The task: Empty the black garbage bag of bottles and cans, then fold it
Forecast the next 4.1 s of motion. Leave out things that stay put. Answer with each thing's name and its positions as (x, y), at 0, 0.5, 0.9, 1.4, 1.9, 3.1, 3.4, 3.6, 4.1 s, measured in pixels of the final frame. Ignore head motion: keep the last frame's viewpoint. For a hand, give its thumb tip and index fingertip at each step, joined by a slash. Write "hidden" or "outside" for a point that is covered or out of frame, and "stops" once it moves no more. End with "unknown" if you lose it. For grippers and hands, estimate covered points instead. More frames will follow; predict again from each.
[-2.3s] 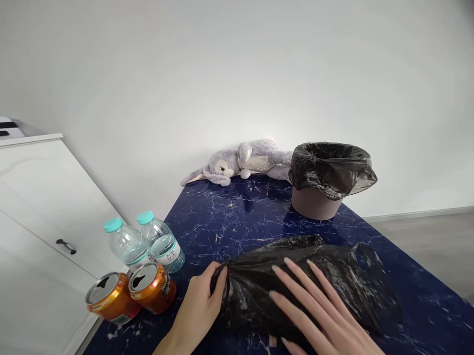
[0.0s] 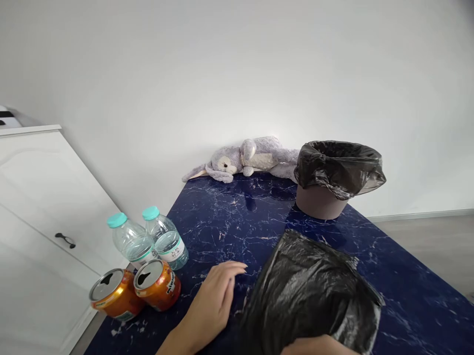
black garbage bag: hidden (322, 297) (341, 287) (327, 279) (319, 274) (328, 274) (328, 274) (326, 277) (319, 272)
left hand: (232, 283)/(247, 273) (296, 350)/(297, 329) (295, 269)/(290, 244) (310, 302)/(313, 297) (305, 306)/(310, 269) (291, 274)/(291, 286) (288, 268)/(280, 246) (280, 268)/(271, 238) (270, 257)/(268, 243)

